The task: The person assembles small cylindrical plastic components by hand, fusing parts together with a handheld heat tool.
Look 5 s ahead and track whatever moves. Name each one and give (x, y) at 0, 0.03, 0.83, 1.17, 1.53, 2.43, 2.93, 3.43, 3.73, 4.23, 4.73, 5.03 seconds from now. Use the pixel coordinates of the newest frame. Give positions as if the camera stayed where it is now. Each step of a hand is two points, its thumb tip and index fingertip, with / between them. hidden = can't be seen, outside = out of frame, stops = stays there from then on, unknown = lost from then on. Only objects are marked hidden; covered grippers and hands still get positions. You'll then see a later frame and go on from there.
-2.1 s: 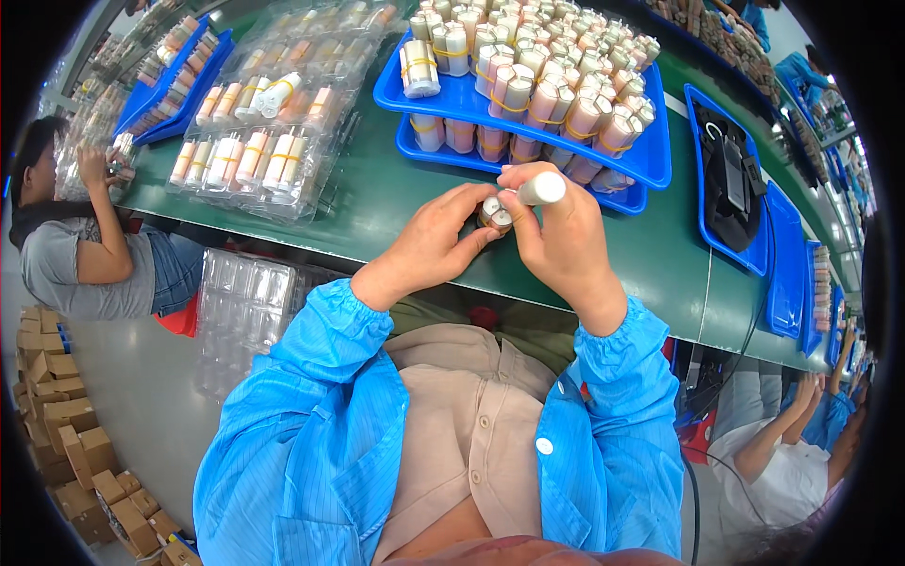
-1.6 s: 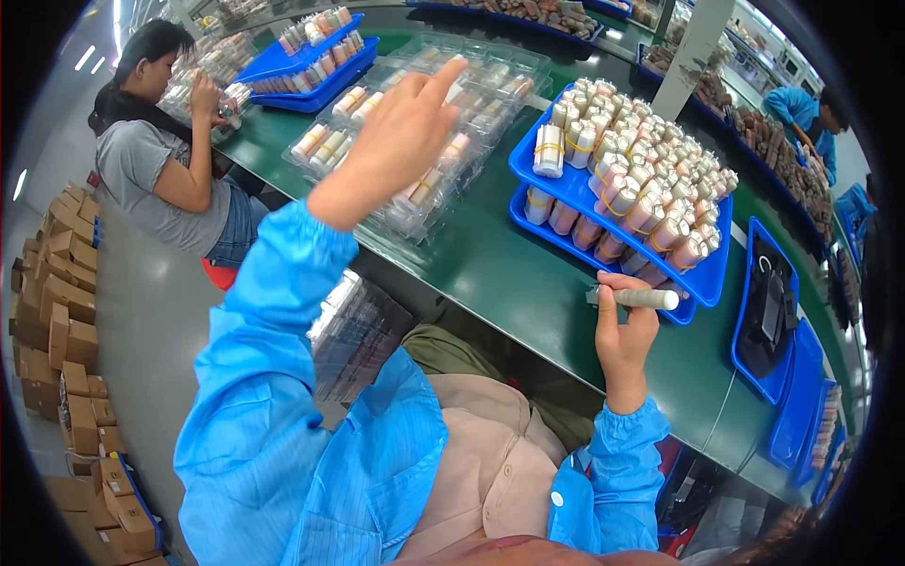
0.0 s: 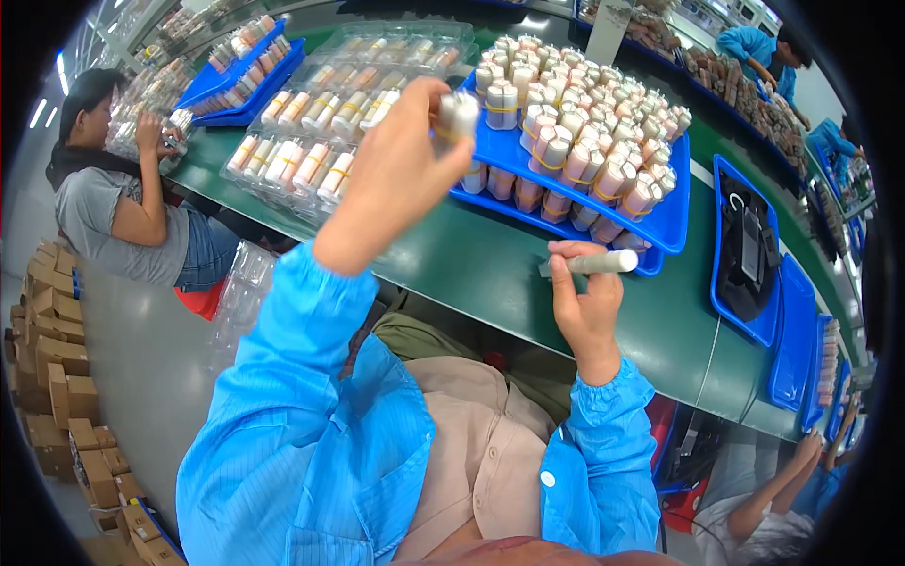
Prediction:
pale wrapped hand tool with metal tip: (591, 263) (596, 261) (591, 220) (575, 230) (588, 215) (566, 203) (595, 245) (568, 252) (559, 255) (532, 233) (550, 233) (604, 233)
rubber-banded bundle of small cylinders: (454, 120) (470, 143) (515, 258) (513, 252) (507, 254) (505, 251) (383, 56) (407, 59) (407, 71) stops
rubber-banded bundle of small cylinders: (502, 106) (502, 106) (502, 106) (502, 106) (502, 106) (502, 106) (502, 106) (502, 106) (502, 106) (490, 89) (471, 182) (502, 252)
left hand: (473, 151)/(454, 103) (482, 178)/(467, 124) (523, 281)/(518, 243) (514, 270)/(520, 230) (514, 275)/(510, 231) (509, 270)/(508, 232) (393, 88)/(392, 47) (410, 64)/(406, 53) (399, 116)/(398, 86) (465, 101)/(474, 69) (452, 200)/(465, 149) (508, 278)/(512, 235)
right hand: (552, 254)/(562, 247) (556, 252)/(566, 246) (543, 231)/(555, 221) (535, 241)/(539, 227) (542, 220)/(550, 211) (523, 219)/(529, 207) (552, 238)/(563, 230) (532, 247)/(548, 239) (526, 249)/(540, 242) (511, 247)/(530, 237) (525, 241)/(544, 235) (555, 231)/(560, 228)

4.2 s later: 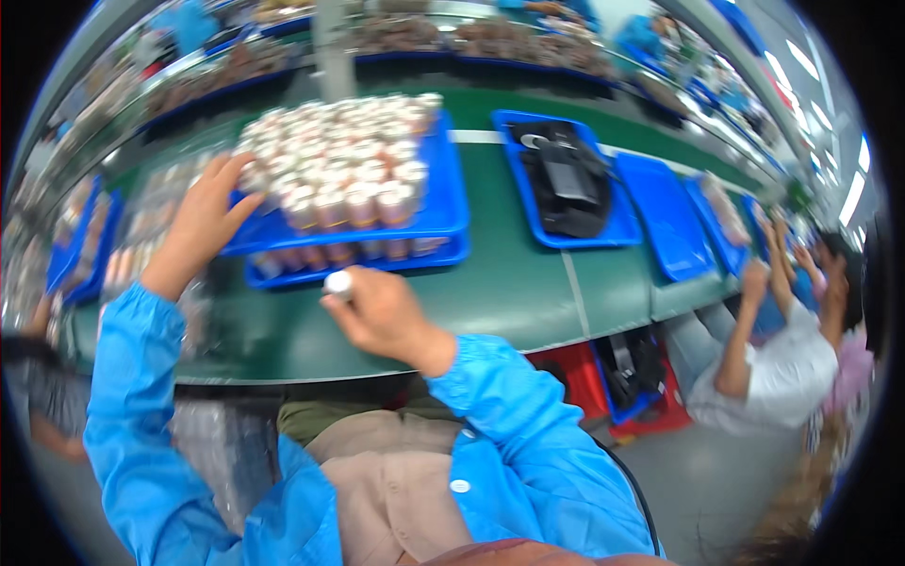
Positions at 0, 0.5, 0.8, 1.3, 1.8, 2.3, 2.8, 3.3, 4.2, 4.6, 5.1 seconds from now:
pale wrapped hand tool with metal tip: (339, 284) (352, 277) (399, 251) (363, 263) (391, 245) (356, 255) (330, 314) (355, 247) (358, 289) (354, 302) (378, 275)
rubber-banded bundle of small cylinders: (252, 181) (248, 276) (321, 313) (323, 320) (325, 322) (325, 322) (324, 324) (326, 315) (158, 174) (163, 182) (169, 193)
left hand: (247, 196)/(246, 164) (255, 292)/(242, 247) (344, 330)/(327, 293) (346, 334)/(321, 307) (345, 342)/(324, 297) (347, 337)/(318, 308) (338, 337)/(319, 303) (337, 334)/(315, 295) (167, 181)/(161, 157) (211, 169)/(209, 147) (254, 206)/(241, 174)
right hand: (328, 305)/(338, 288) (334, 295)/(346, 281) (355, 273)/(360, 268) (328, 291)/(335, 280) (347, 267)/(351, 260) (320, 283)/(327, 271) (317, 308)/(313, 295) (321, 273)/(323, 263) (330, 298)/(330, 285) (333, 304)/(334, 291) (341, 288)/(344, 277)

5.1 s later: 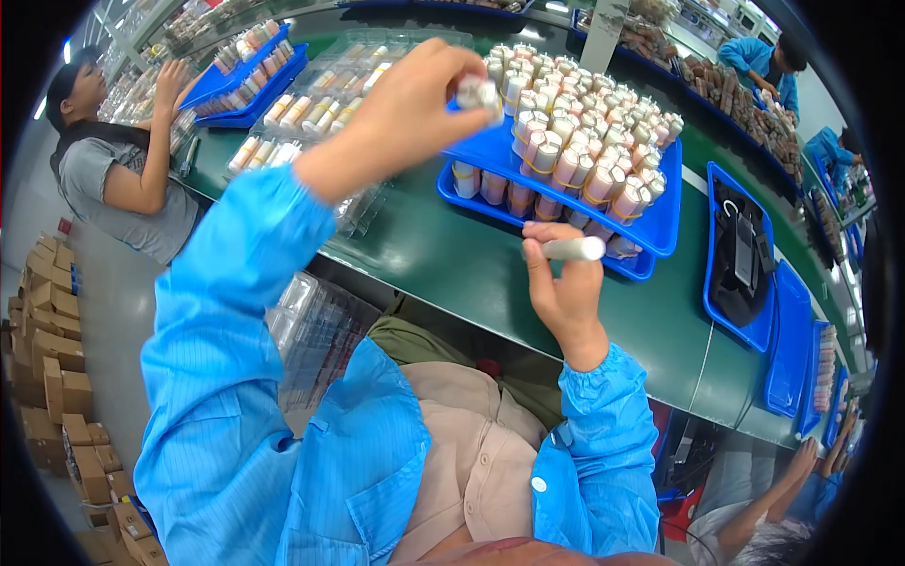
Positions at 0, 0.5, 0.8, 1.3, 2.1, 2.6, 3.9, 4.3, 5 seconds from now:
pale wrapped hand tool with metal tip: (568, 249) (603, 234) (570, 239) (615, 235) (611, 222) (558, 218) (531, 267) (537, 261) (597, 229)
rubber-banded bundle of small cylinders: (478, 99) (503, 265) (503, 270) (505, 265) (505, 262) (503, 266) hidden hidden (348, 78)
rubber-banded bundle of small cylinders: (481, 88) (481, 88) (481, 88) (481, 88) (481, 88) (481, 88) (481, 88) (474, 68) (498, 253)
left hand: (477, 120)/(477, 84) (505, 283)/(508, 246) (509, 292)/(509, 250) (509, 285)/(512, 238) (496, 278)/(506, 240) (504, 281)/(506, 246) (391, 54)/(381, 34) (481, 81)/(486, 61) (507, 279)/(512, 236)
right hand: (526, 242)/(536, 234) (553, 228)/(559, 222) (525, 244)/(536, 235) (563, 230)/(570, 224) (556, 221)/(560, 215) (518, 227)/(524, 217) (502, 257)/(513, 246) (509, 256)/(520, 246) (552, 225)/(556, 219)

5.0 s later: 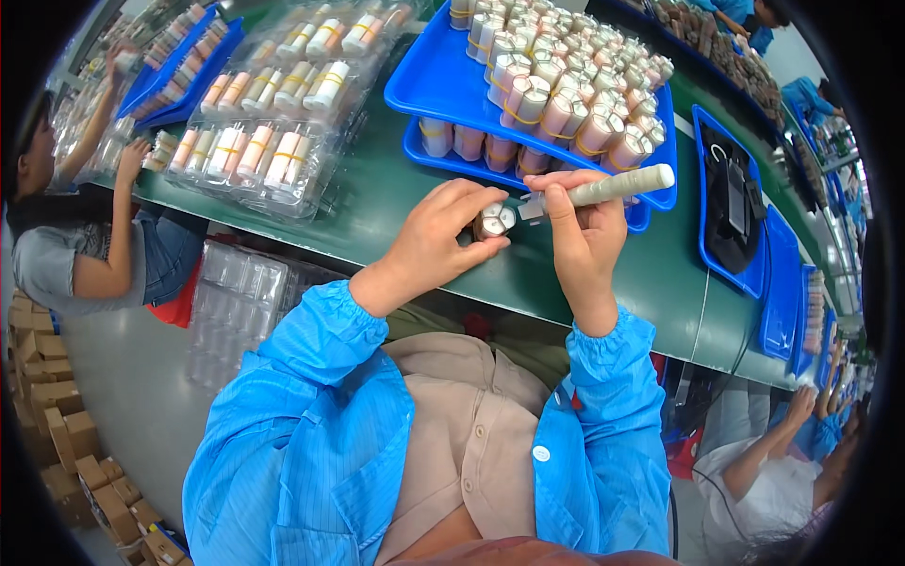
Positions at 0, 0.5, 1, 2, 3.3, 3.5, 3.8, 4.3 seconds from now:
pale wrapped hand tool with metal tip: (601, 190) (491, 248) (582, 179) (566, 174) (522, 238) (517, 234) (507, 227) (620, 192)
rubber-banded bundle of small cylinders: (493, 222) (493, 223) (492, 224) (496, 231) (269, 45) stops
rubber-banded bundle of small cylinders: (461, 11) (461, 11) (461, 11) (461, 11) (461, 11) (461, 11) (467, 39) (499, 227)
left hand: (501, 246)/(503, 199) (498, 243)/(501, 198) (501, 251)/(489, 207) (502, 254)/(503, 209) outside (449, 15)/outside (471, 43)/(470, 18) (506, 247)/(508, 206)
right hand: (550, 186)/(554, 179) (503, 215)/(507, 204) (528, 186)/(533, 178) (519, 185)/(524, 176) (501, 228)/(511, 214) (507, 227)/(516, 213) (506, 227)/(509, 216) (573, 186)/(576, 180)

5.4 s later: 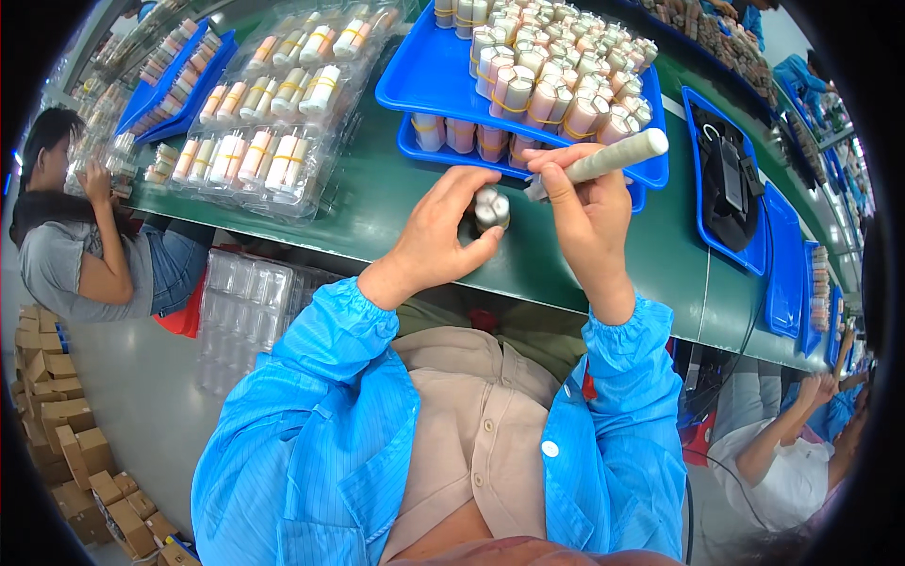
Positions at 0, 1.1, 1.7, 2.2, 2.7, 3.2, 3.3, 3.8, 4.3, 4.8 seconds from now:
pale wrapped hand tool with metal tip: (601, 161) (612, 162) (499, 210) (535, 209) (517, 219) (500, 210) (499, 209) (551, 197) (554, 196) (614, 175)
rubber-banded bundle of small cylinders: (491, 211) (497, 210) (477, 214) (242, 25) hidden hidden hidden (242, 60) stops
rubber-banded bundle of small cylinders: hidden hidden hidden (469, 15) (469, 15) (470, 13) (473, 11) (410, 122) (432, 191) (505, 220)
rubber-banded bundle of small cylinders: hidden hidden hidden (448, 9) (448, 9) (450, 5) (454, 6) (367, 113) (389, 200) (429, 187)
left hand: (490, 225)/(497, 172) (493, 227)/(501, 181) (502, 227)/(501, 186) (253, 33)/(244, 13) (298, 3)/outside (468, 29)/outside (472, 30)/outside (382, 136)/(384, 69) (414, 217)/(392, 176) (515, 244)/(510, 197)
right hand: (547, 164)/(553, 158) (534, 170)/(539, 159) (508, 193)/(502, 177) (504, 203)/(514, 196) (500, 214)/(504, 201) (500, 212)/(504, 198) (499, 212)/(504, 200) (516, 198)/(525, 189) (516, 195)/(527, 189) (566, 174)/(572, 171)

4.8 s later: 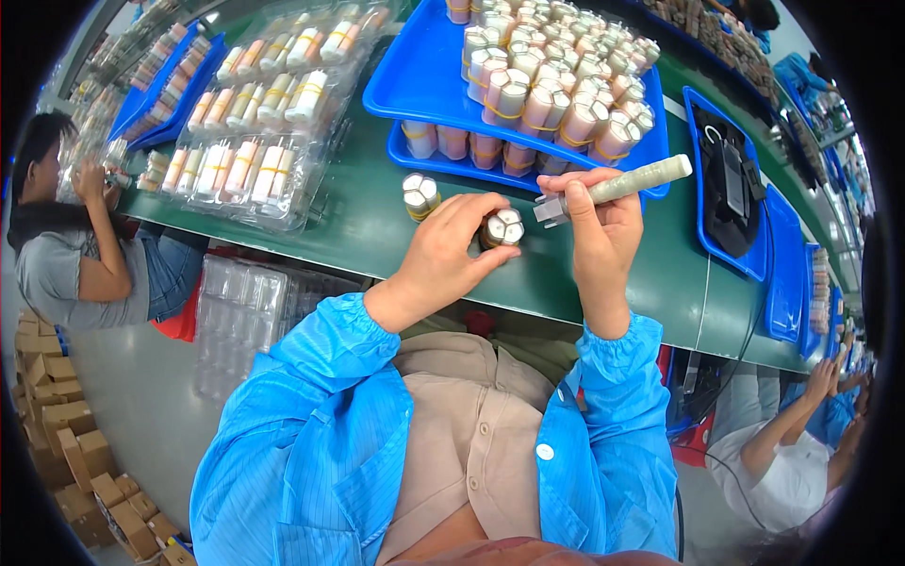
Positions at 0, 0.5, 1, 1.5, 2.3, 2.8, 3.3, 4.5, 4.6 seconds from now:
pale wrapped hand tool with metal tip: (617, 187) (581, 204) (608, 181) (563, 221) (561, 190) (592, 208) (579, 224) (606, 183) (590, 178)
rubber-banded bundle of small cylinders: (502, 229) (503, 230) (509, 230) (508, 228) (507, 222) (280, 64) (281, 20) (268, 22) (268, 22)
rubber-banded bundle of small cylinders: (420, 197) (420, 197) (420, 197) (420, 197) (420, 197) (420, 197) (420, 197) (498, 219) (500, 220)
left hand: (512, 255)/(508, 206) (515, 249)/(499, 210) (514, 253)/(511, 203) (511, 249)/(508, 206) (510, 248)/(507, 199) (310, 91)/(296, 44) (286, 12)/(272, 12) (515, 248)/(499, 201) (516, 249)/(498, 201)
right hand: (567, 185)/(573, 181) (523, 213)/(538, 205) (556, 186)/(563, 180) (523, 221)/(528, 205) (517, 199)/(522, 184) (550, 204)/(556, 200) (540, 214)/(549, 212) (543, 186)/(556, 182) (533, 186)/(549, 180)

